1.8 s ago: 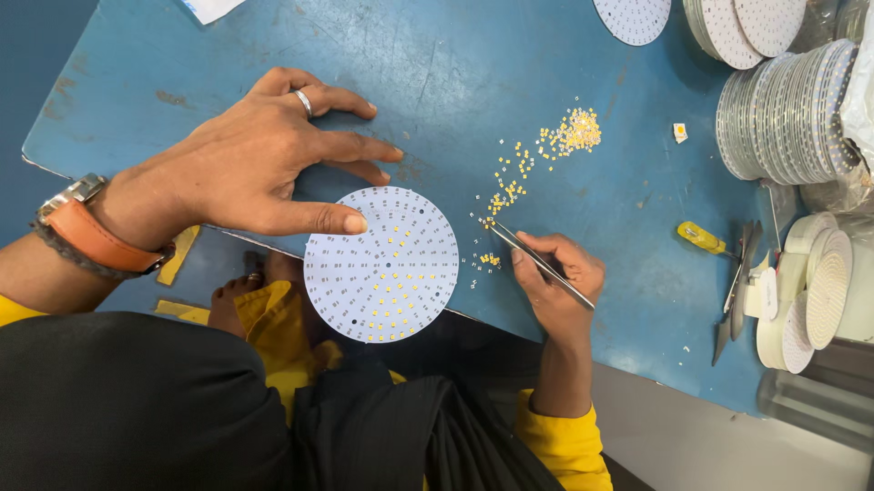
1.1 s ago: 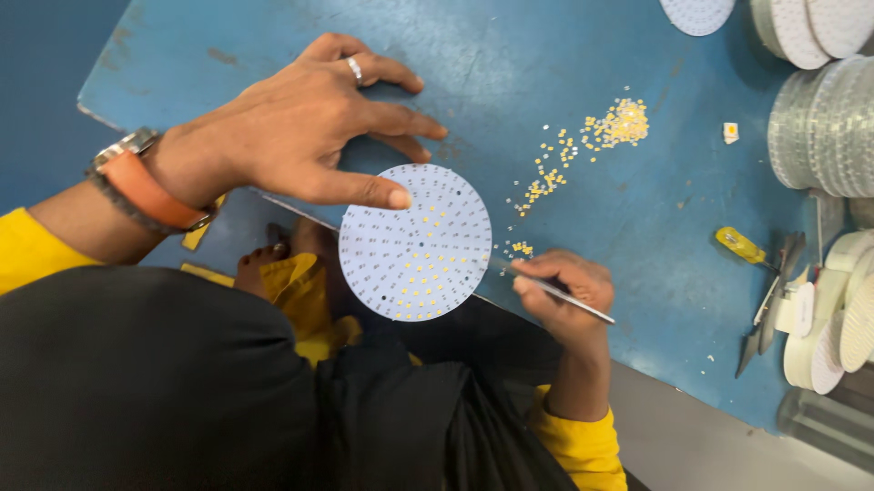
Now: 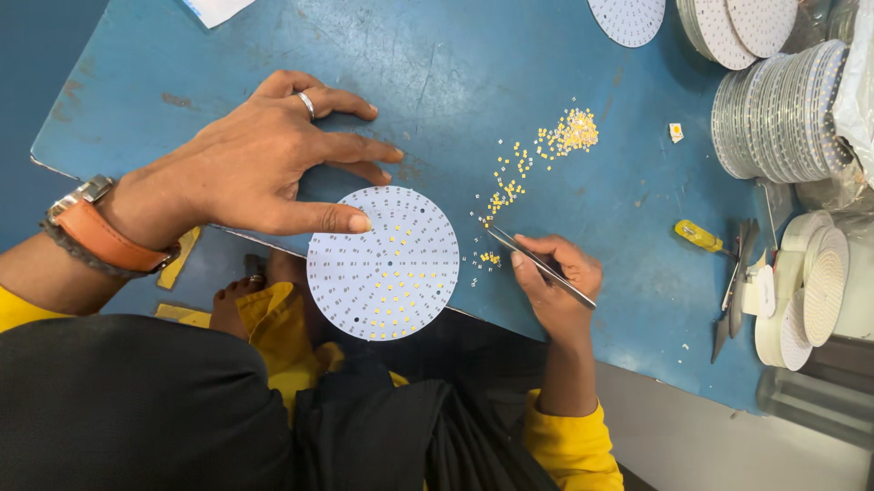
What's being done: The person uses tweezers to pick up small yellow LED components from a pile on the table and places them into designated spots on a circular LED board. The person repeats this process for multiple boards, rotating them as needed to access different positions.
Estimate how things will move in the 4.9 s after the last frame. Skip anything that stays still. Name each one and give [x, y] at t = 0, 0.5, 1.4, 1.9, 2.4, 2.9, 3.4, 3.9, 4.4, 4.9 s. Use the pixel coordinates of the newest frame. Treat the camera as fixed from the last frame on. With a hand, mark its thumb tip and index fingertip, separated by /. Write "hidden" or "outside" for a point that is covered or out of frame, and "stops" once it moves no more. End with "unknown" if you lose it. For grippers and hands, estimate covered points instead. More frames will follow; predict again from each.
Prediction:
metal tweezers: [541, 266] [536, 266] [517, 303] [543, 309] [533, 298] [538, 298] [513, 290] [532, 300] [539, 291] [543, 292]
right hand: [515, 253]/[521, 238] [508, 258]/[515, 239] [487, 299]/[491, 287] [510, 300]/[517, 286] [505, 280]/[512, 269] [511, 284]/[516, 274] [484, 290]/[485, 275] [500, 292]/[506, 281] [507, 280]/[518, 267] [511, 279]/[521, 268]

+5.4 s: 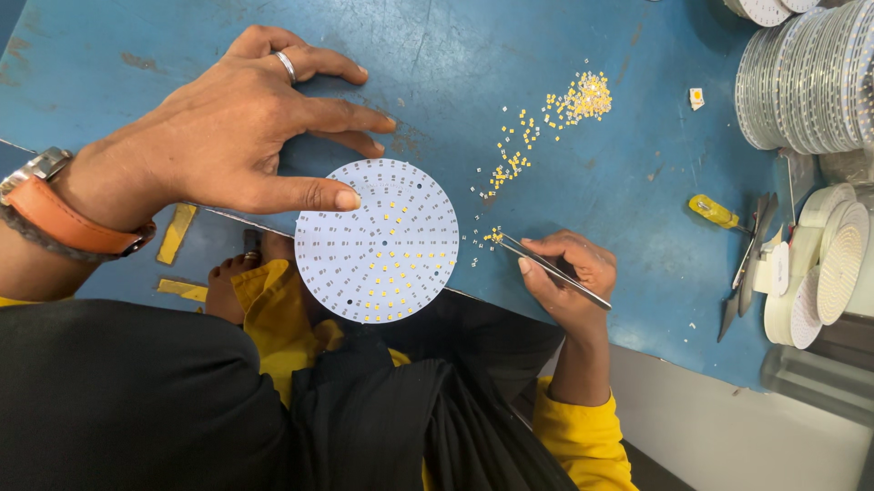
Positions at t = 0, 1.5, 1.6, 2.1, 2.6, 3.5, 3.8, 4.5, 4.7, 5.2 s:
metal tweezers: [554, 271] [519, 294] [518, 295] [509, 294] [508, 294] [544, 277] [537, 296] [497, 294] [518, 288] [546, 278]
left hand: [356, 212]/[381, 129] [362, 203]/[386, 124] [362, 202]/[385, 126] [365, 205]/[389, 125] [366, 208]/[388, 125] [363, 205]/[384, 127] [361, 203]/[387, 125] [360, 205]/[383, 128] [356, 202]/[384, 126] [352, 192]/[381, 118]
right hand: [522, 258]/[531, 246] [484, 288]/[491, 275] [485, 288]/[491, 275] [475, 284]/[481, 270] [475, 287]/[481, 272] [518, 263]/[526, 249] [502, 278]/[513, 270] [462, 287]/[465, 272] [486, 278]/[492, 264] [519, 261]/[528, 249]

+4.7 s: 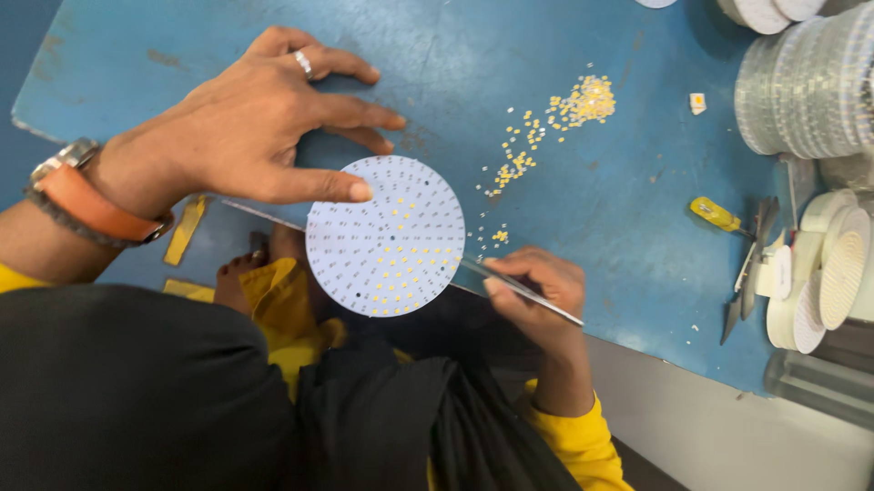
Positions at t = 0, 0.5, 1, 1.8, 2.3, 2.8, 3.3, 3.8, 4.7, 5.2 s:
metal tweezers: [523, 291] [550, 281] [554, 281] [559, 282] [562, 283] [561, 289] [497, 310] [535, 303] [558, 285] [518, 312]
left hand: [365, 203]/[393, 129] [362, 193]/[390, 122] [355, 187]/[384, 123] [357, 192]/[384, 128] [357, 192]/[382, 129] [359, 188]/[389, 123] [366, 181]/[386, 116] [362, 183]/[386, 123] [363, 188]/[384, 127] [365, 178]/[389, 114]
right hand: [491, 280]/[497, 267] [523, 264]/[532, 252] [529, 263]/[539, 250] [536, 263]/[545, 250] [539, 261]/[547, 251] [537, 267]/[543, 257] [464, 294]/[473, 284] [508, 287]/[516, 274] [532, 264]/[541, 253] [487, 293]/[495, 287]

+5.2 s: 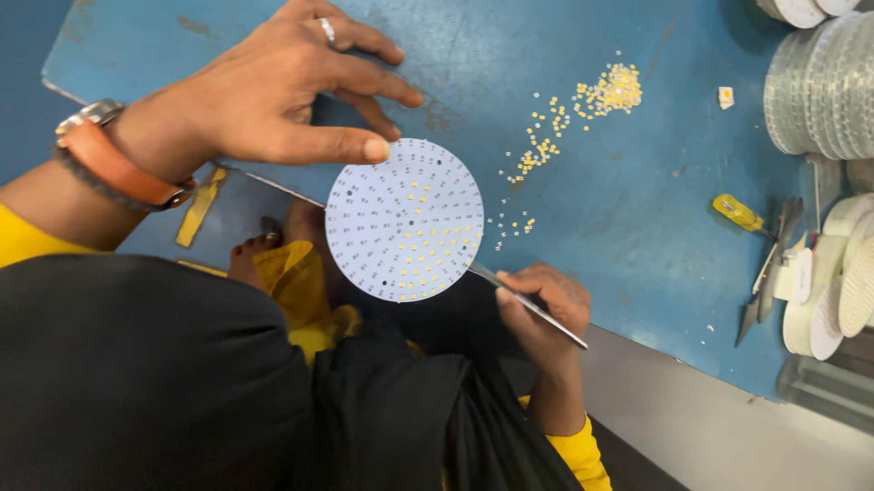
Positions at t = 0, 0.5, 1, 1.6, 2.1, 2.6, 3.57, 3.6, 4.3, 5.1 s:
metal tweezers: [529, 306] [519, 306] [514, 305] [560, 279] [558, 283] [558, 281] [560, 284] [560, 283] [571, 281] [540, 311]
right hand: [498, 286]/[506, 279] [481, 291]/[491, 277] [480, 289]/[489, 278] [535, 259]/[546, 248] [531, 265]/[544, 251] [532, 263]/[544, 248] [532, 265]/[546, 251] [533, 266]/[546, 251] [545, 257]/[556, 246] [509, 289]/[519, 281]

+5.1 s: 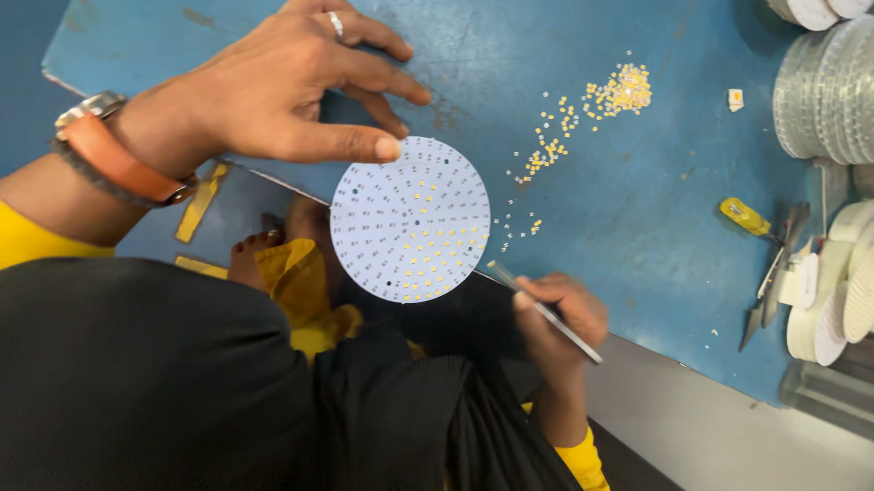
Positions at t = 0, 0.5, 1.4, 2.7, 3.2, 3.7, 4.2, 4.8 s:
metal tweezers: [546, 312] [534, 295] [589, 275] [497, 341] [507, 332] [486, 340] [579, 293] [569, 282]
right hand: [516, 289]/[526, 282] [497, 283]/[507, 266] [564, 252]/[572, 243] [464, 315]/[478, 310] [476, 301]/[489, 297] [461, 309]/[474, 307] [559, 263]/[564, 260] [549, 254]/[559, 248]

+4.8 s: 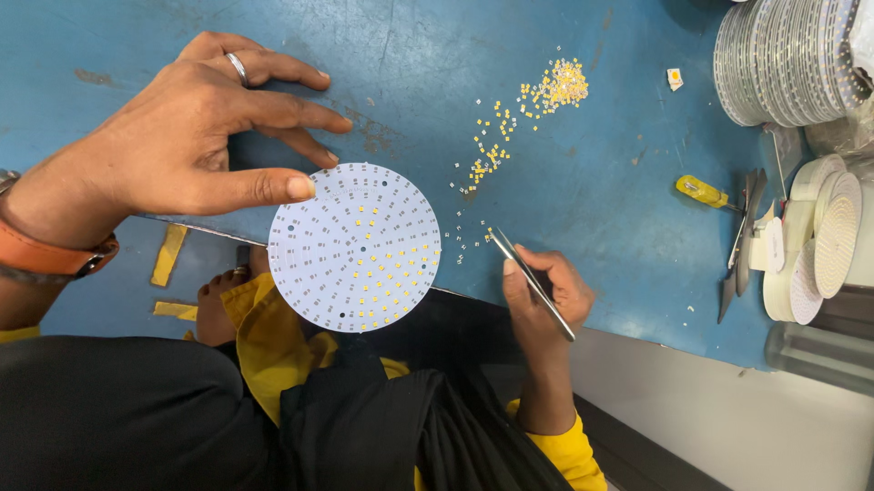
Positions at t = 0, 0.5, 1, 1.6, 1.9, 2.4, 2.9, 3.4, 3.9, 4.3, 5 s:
metal tweezers: [533, 282] [532, 284] [472, 344] [549, 283] [529, 287] [535, 288] [519, 314] [489, 326] [673, 115] [595, 171] [527, 268]
white circular LED board: [355, 247] [354, 246] [356, 239] [352, 247] [354, 248] [355, 247] [356, 245] [356, 244] [365, 229] [364, 231] [354, 249]
left hand: [312, 198]/[330, 133] [315, 194]/[339, 128] [322, 184]/[333, 110] [313, 196]/[335, 129] [312, 198]/[333, 133] [312, 200]/[330, 136] [311, 191]/[326, 125] [326, 189]/[340, 115] [316, 170]/[344, 102] [316, 164]/[342, 102] [274, 72]/[307, 33]
right hand: [509, 258]/[518, 250] [511, 261]/[518, 252] [440, 318]/[460, 320] [526, 258]/[533, 251] [506, 267]/[516, 255] [513, 265]/[521, 255] [483, 295]/[491, 285] [453, 310]/[464, 299] [667, 91]/[653, 99] [578, 160]/[566, 148] [553, 261]/[539, 260]

